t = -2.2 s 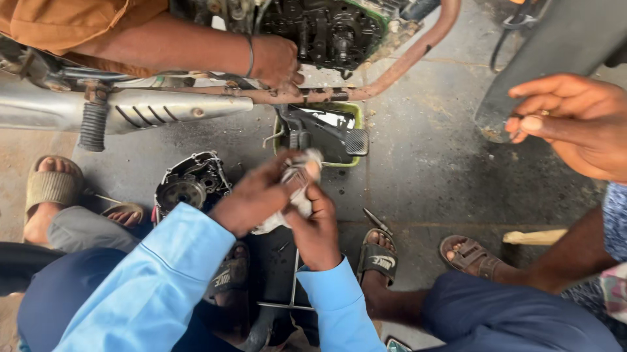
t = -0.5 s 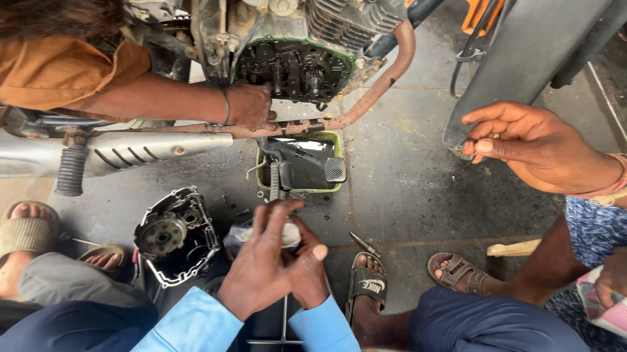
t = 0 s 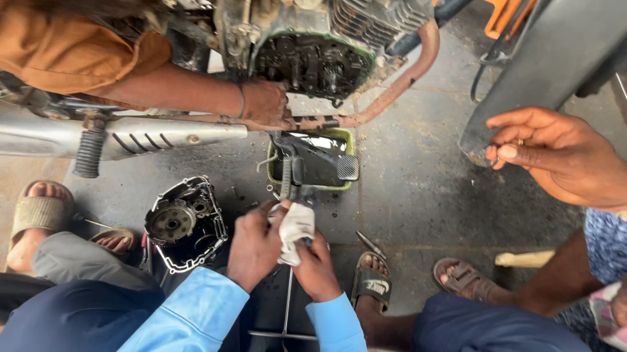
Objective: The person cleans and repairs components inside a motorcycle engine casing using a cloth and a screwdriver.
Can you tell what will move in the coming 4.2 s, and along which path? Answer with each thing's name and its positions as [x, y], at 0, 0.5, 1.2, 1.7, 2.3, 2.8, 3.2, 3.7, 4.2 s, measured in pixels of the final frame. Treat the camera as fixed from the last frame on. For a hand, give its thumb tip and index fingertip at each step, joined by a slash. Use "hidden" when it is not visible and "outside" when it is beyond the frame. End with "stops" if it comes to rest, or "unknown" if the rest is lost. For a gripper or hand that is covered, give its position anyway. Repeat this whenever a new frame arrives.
white cloth rag with purple strip: [296, 230] [294, 232] [269, 222] [288, 231] [287, 227] [288, 216] [282, 215] [280, 219] [297, 211]
left hand: [283, 206]/[281, 204] [313, 227]/[303, 217] [253, 192]/[267, 199] [280, 200]/[304, 204] [286, 215]/[278, 207] [301, 224]/[287, 195] [298, 217]/[281, 199] [287, 205]/[271, 194] [304, 217]/[287, 189]
right hand: [510, 147]/[488, 125] [502, 147]/[481, 127] [506, 148]/[487, 126] [316, 223]/[318, 199] [282, 243]/[286, 229] [270, 243]/[273, 213] [283, 225]/[288, 213] [270, 227]/[280, 215] [287, 221]/[287, 207]

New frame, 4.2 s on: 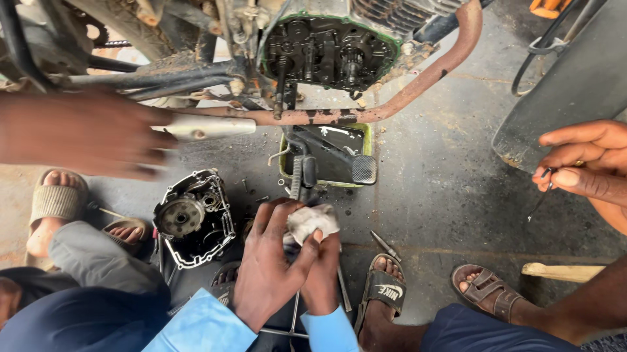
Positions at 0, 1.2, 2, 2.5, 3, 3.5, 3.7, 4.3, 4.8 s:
white cloth rag with purple strip: [312, 223] [277, 241] [308, 243] [313, 233] [295, 248] [326, 138] [315, 110] [309, 82] [308, 104]
left hand: [317, 236]/[300, 203] [278, 206]/[269, 197] [269, 195]/[260, 195] [274, 239]/[287, 218] [276, 231]/[289, 215] [255, 115]/[248, 96] [302, 129]/[297, 105] [324, 157]/[320, 125] [304, 165]/[307, 140]
right hand: [301, 230]/[302, 214] [266, 264]/[271, 225] [360, 222]/[344, 214] [363, 223]/[355, 206] [305, 236]/[291, 208] [341, 121]/[337, 114] [322, 90]/[323, 90] [298, 84]/[304, 81] [303, 114]/[304, 104]

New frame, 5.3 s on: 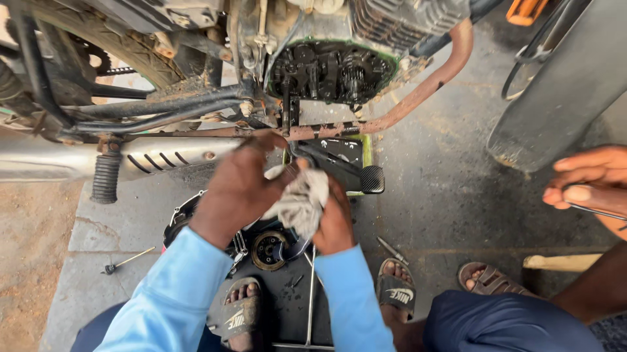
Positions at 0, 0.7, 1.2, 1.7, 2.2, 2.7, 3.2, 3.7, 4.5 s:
white cloth rag with purple strip: [302, 200] [344, 225] [330, 219] [315, 207] [320, 214] [313, 229] [291, 213] [319, 216] [325, 213]
left hand: [297, 168]/[285, 147] [335, 214]/[320, 199] [315, 215]/[295, 185] [328, 226]/[298, 188] [312, 219]/[305, 201] [320, 214]/[323, 216] [299, 202]/[294, 202] [317, 212]/[313, 198] [335, 238]/[313, 214]
right hand: [309, 179]/[298, 171] [554, 198]/[531, 174] [556, 185]/[532, 165] [554, 187]/[529, 165] [554, 186]/[529, 164] [304, 240]/[300, 217] [292, 246]/[300, 217] [311, 229]/[314, 205] [318, 219]/[318, 207]

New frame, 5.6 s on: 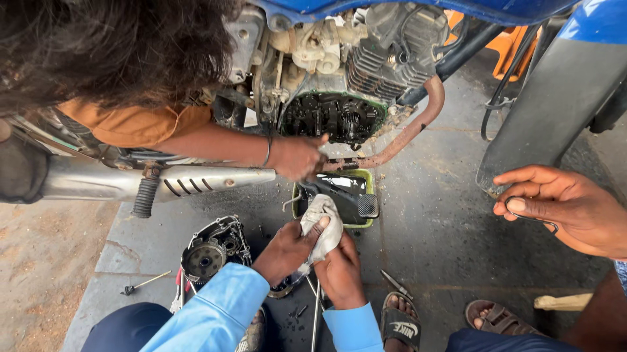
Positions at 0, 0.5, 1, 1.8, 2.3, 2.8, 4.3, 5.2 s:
white cloth rag with purple strip: [323, 227] [303, 212] [313, 220] [320, 216] [316, 211] [315, 201] [307, 224] [310, 239]
orange-handled needle-nose pliers: hidden hidden hidden hidden hidden outside [326, 244] [325, 265]
left hand: [321, 229]/[311, 226] [300, 208]/[295, 207] [309, 221]/[302, 207] [311, 203]/[301, 186] [306, 209]/[296, 197] [297, 205]/[292, 186] [295, 223]/[290, 209] [298, 239]/[292, 224]
right hand: [326, 236]/[323, 219] [307, 239]/[307, 220] [296, 245]/[293, 237] [299, 241]/[311, 208] [302, 229]/[311, 212] [520, 216]/[501, 193] [315, 239]/[310, 220] [476, 208]/[465, 194]

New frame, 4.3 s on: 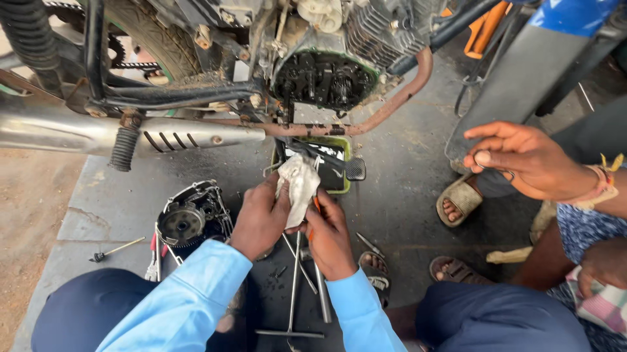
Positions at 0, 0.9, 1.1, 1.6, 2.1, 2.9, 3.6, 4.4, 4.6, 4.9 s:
white cloth rag with purple strip: [298, 186] [298, 203] [305, 202] [326, 209] [303, 188] [309, 167] [315, 193] [276, 177] [248, 182] [271, 168]
orange-handled needle-nose pliers: [315, 207] [310, 231] [316, 222] [349, 223] [330, 203] [338, 186] [338, 214] [302, 208] [316, 198] [312, 159]
left hand: [286, 185]/[280, 171] [287, 202]/[280, 188] [299, 205]/[292, 196] [293, 206]/[289, 202] [255, 235]/[252, 225] [298, 207]/[297, 209] [305, 202]/[289, 183] [269, 181]/[268, 164] [249, 164]/[255, 137] [277, 141]/[281, 134]
right hand: [307, 201]/[300, 182] [460, 175]/[449, 162] [485, 172]/[473, 160] [478, 180]/[468, 164] [310, 190]/[301, 186] [320, 170]/[309, 170] [318, 208]/[307, 196] [303, 205]/[296, 194] [325, 177]/[311, 172] [325, 145]/[308, 139]

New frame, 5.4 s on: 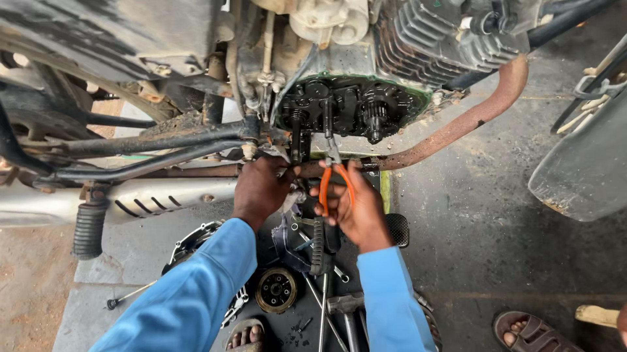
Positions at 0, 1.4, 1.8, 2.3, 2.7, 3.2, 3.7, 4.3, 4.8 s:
white cloth rag with purple strip: [291, 198] [304, 201] [301, 200] [303, 199] [304, 199] [306, 198] [307, 198] [300, 202] [298, 192]
orange-handled needle-nose pliers: [335, 174] [321, 144] [315, 141] [315, 141] [314, 141] [312, 138] [313, 138] [319, 151] [312, 142]
right hand: [353, 164]/[321, 163] [309, 151]/[321, 147] [306, 155]/[332, 136] [307, 154]/[328, 139] [305, 150]/[324, 141] [303, 147]/[315, 146] [309, 147]/[321, 138] [317, 158]/[315, 158] [315, 157]/[313, 142]

